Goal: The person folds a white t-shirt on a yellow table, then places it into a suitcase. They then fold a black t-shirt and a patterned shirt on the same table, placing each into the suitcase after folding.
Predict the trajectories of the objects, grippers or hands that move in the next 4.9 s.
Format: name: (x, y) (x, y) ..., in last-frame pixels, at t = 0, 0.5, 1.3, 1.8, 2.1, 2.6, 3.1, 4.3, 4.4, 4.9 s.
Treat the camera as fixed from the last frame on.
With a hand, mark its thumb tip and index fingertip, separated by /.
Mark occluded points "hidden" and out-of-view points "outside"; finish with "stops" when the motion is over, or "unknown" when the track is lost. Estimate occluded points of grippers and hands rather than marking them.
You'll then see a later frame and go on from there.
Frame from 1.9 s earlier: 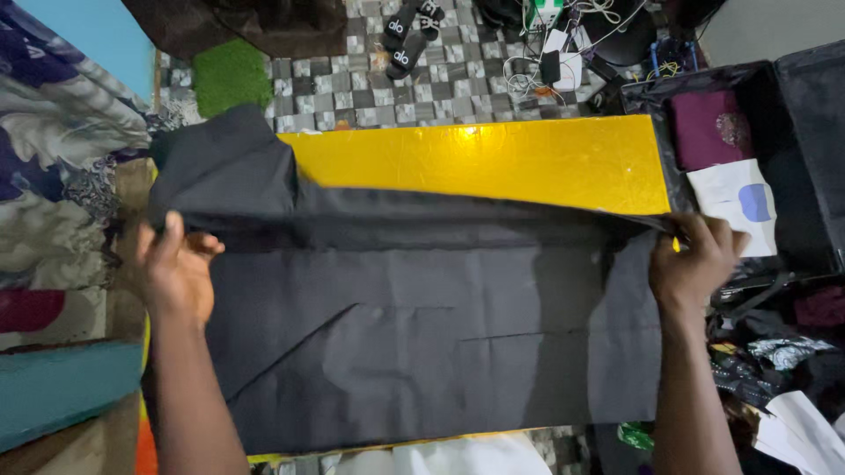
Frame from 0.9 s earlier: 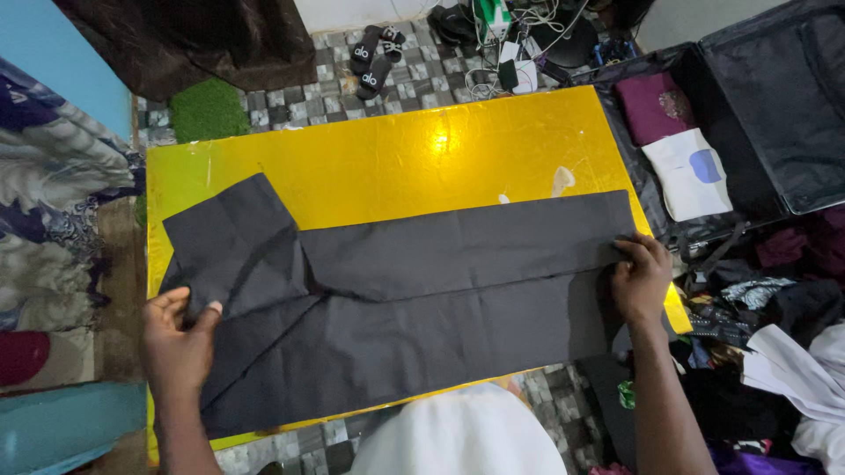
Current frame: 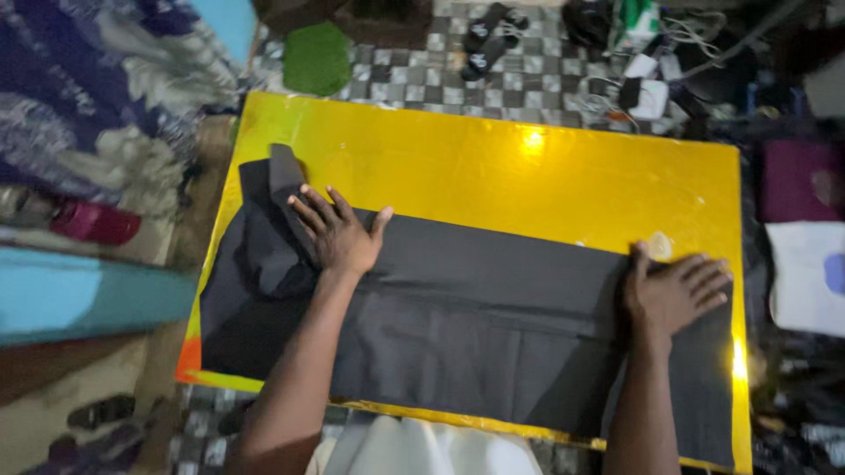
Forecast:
black shirt: (456, 323) (460, 330) (470, 348) (405, 389) (465, 355) (460, 346) (464, 351) (464, 339) (460, 334) (455, 333)
left hand: (390, 213)/(330, 188) (278, 224)/(246, 218) (302, 230)/(278, 218) (372, 332)/(360, 316) (420, 369)/(424, 340) (322, 253)/(308, 232) (345, 260)/(322, 248) (323, 245)/(303, 213) (328, 251)/(312, 215) (366, 290)/(352, 238)
right hand: (643, 248)/(707, 256) (658, 257)/(710, 262) (434, 329)/(437, 313) (491, 313)/(457, 283) (522, 317)/(506, 308) (528, 289)/(535, 272) (512, 298)/(555, 264) (516, 307)/(539, 281) (515, 306)/(537, 280) (519, 301)/(538, 282)

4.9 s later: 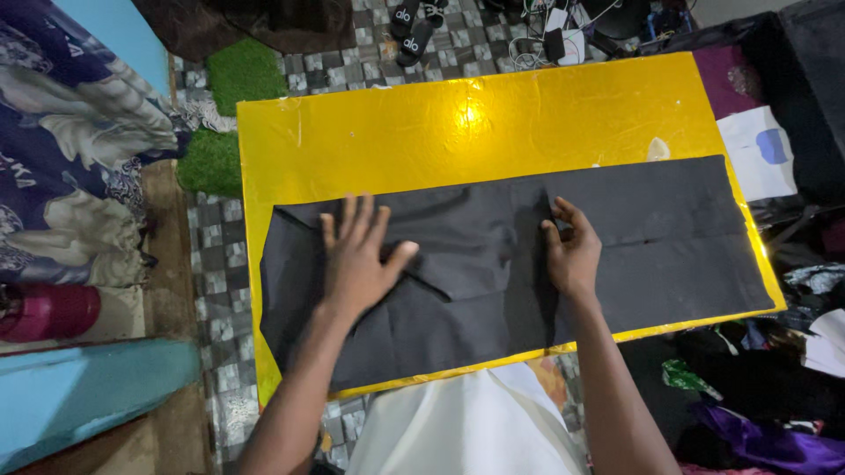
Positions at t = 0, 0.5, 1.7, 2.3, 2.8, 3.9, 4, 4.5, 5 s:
black shirt: (502, 267) (480, 270) (531, 256) (489, 279) (484, 276) (469, 280) (473, 281) (470, 283) (475, 277)
left hand: (409, 251)/(378, 209) (458, 266)/(437, 220) (567, 250)/(534, 202) (497, 218)/(505, 192) (442, 242)/(456, 249) (440, 261)/(422, 239) (441, 265)/(418, 241) (444, 256)/(435, 221) (513, 294)/(477, 251)
right hand: (548, 222)/(560, 200) (615, 213)/(626, 201) (774, 193)/(765, 184) (570, 220)/(562, 189) (461, 283)/(448, 253) (598, 238)/(608, 226) (606, 237)/(614, 224) (590, 193)/(597, 191) (567, 259)/(576, 230)

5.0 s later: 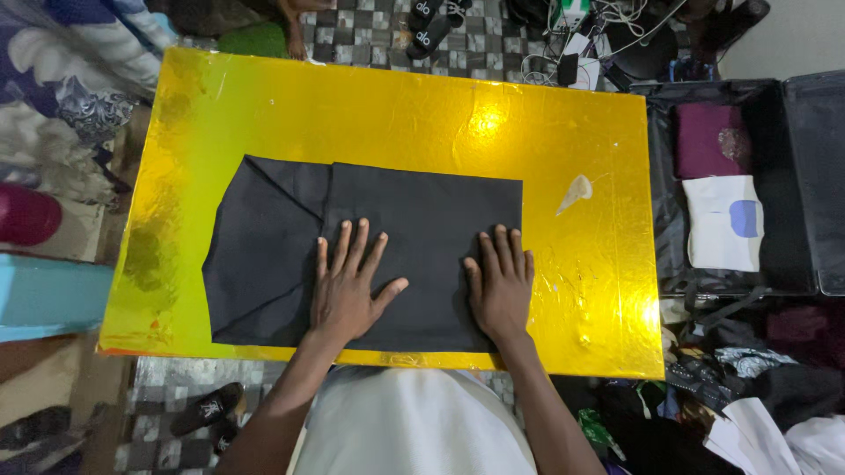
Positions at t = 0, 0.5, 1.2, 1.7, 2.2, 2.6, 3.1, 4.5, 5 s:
black shirt: (372, 257) (372, 245) (369, 255) (382, 265) (377, 271) (322, 249) (320, 252) (358, 253) (388, 238)
left hand: (403, 281)/(380, 232) (394, 294)/(366, 232) (401, 261)/(374, 214) (394, 234)/(395, 207) (344, 233)/(377, 216) (247, 216)/(300, 202) (263, 224)/(256, 179) (340, 191)/(350, 162) (376, 162)/(379, 150)
right hand: (471, 260)/(487, 234) (480, 229)/(507, 206) (491, 252)/(524, 229) (508, 273)/(508, 245) (447, 261)/(449, 202) (290, 274)/(312, 208) (338, 215)/(377, 181) (420, 265)/(455, 237) (464, 242)/(472, 226)

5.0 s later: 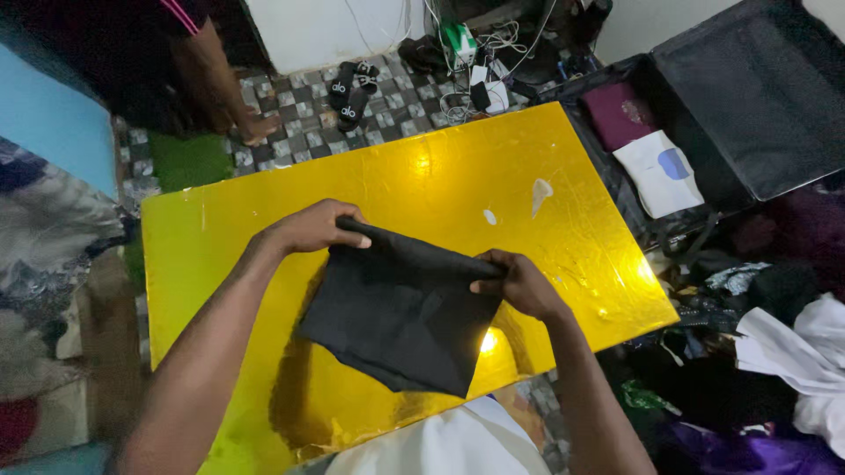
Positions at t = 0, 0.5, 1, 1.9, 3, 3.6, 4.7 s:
black shirt: (403, 310) (449, 210) (433, 287) (402, 315) (613, 324) (642, 262) (596, 213)
left hand: (366, 247)/(363, 234) (361, 257)/(383, 238) (392, 306)/(382, 285) (375, 343)/(339, 322) (681, 302)/(690, 313) (732, 187)/(723, 184) (622, 140)/(626, 126)
right hand: (473, 286)/(473, 268) (554, 254)/(542, 236) (511, 312)/(512, 281) (475, 346)/(514, 308) outside outside/(839, 268) (659, 198)/(663, 202)

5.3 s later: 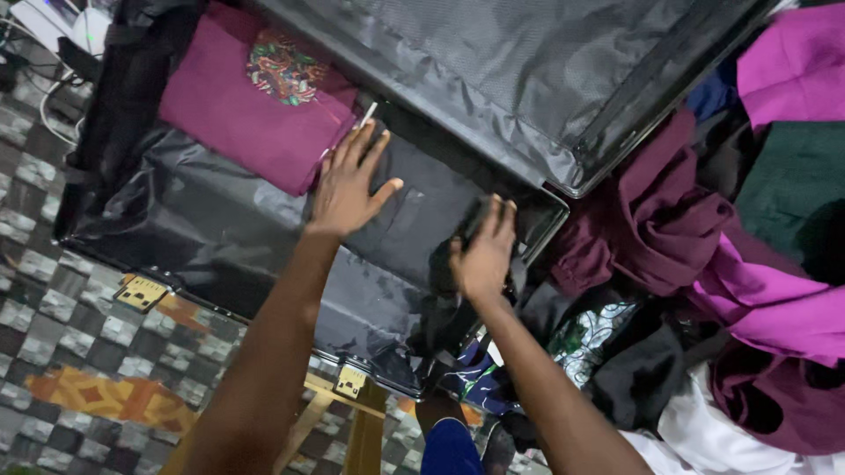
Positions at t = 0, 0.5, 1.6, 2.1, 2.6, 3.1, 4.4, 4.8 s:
black shirt: (416, 205) (394, 201) (360, 5) stops
plain maroon garment: (786, 372) (786, 372) (801, 364) (717, 445) outside outside stops
crumpled white garment: (726, 435) (726, 435) (726, 435) (726, 435) (726, 435) (726, 435) (715, 311) (657, 210)
left hand: (394, 182)/(379, 129) (400, 200)/(373, 153) outside outside outside outside outside outside
right hand: (462, 240)/(505, 199) (478, 268)/(493, 238) outside outside outside outside unknown

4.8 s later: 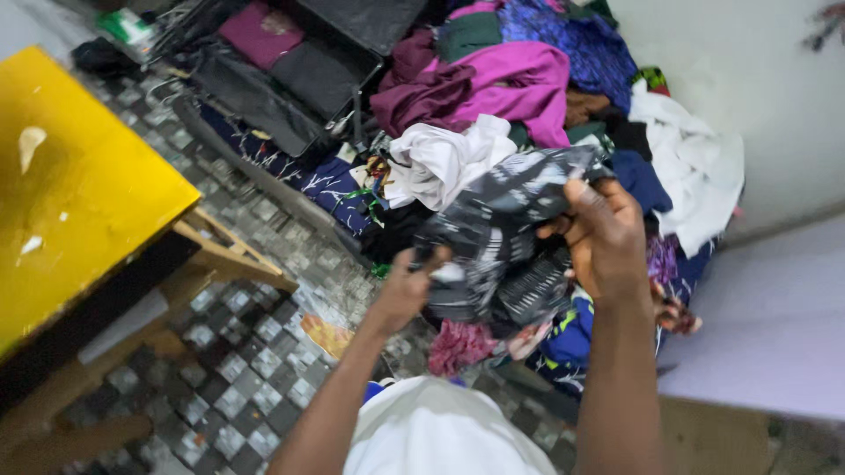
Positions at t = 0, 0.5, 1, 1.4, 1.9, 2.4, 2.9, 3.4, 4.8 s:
black, grey and white patterned shirt: (508, 237) (377, 344) (238, 418) (105, 376) outside outside outside outside outside
left hand: (448, 259)/(458, 253) (355, 356)/(371, 330) (182, 409)/(143, 327) outside outside outside outside outside outside
right hand: (579, 188)/(570, 176) (417, 307)/(415, 270) (151, 399)/(100, 381) (163, 362)/(173, 330) (100, 270)/(68, 243) outside outside outside (44, 242)/(79, 206)

